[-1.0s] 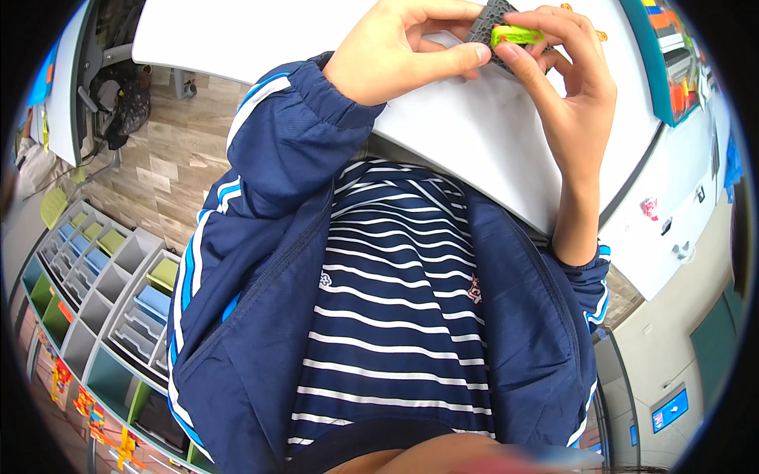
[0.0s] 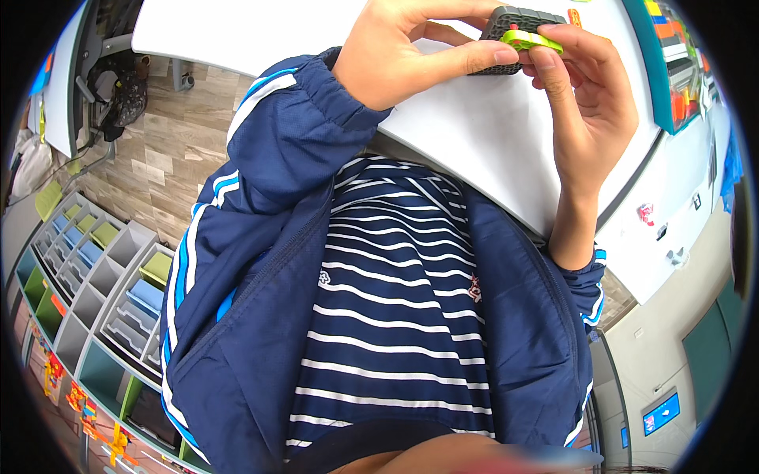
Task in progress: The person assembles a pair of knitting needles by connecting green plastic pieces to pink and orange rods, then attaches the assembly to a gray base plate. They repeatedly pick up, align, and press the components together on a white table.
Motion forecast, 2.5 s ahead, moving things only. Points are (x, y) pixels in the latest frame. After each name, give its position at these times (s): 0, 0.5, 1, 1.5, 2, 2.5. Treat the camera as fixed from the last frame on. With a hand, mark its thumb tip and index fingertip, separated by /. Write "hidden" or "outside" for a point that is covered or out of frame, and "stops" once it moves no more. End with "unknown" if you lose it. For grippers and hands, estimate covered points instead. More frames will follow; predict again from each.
gray perforated base plate: (512, 33) (510, 57) (508, 70) (518, 56) (503, 60) (499, 56)
green L-shaped plastic piece: (531, 40) (523, 42) (524, 29) (482, 40) (466, 49) (465, 47)
left hand: (507, 60)/(527, 21) (497, 59)/(515, 16) (493, 45)/(504, 10) (466, 60)/(467, 8) (459, 73)/(480, 16) (456, 66)/(470, 21)
right hand: (540, 55)/(549, 25) (533, 57)/(551, 23) (534, 55)/(538, 20) (536, 60)/(534, 35) (529, 56)/(530, 38) (584, 4)/outside

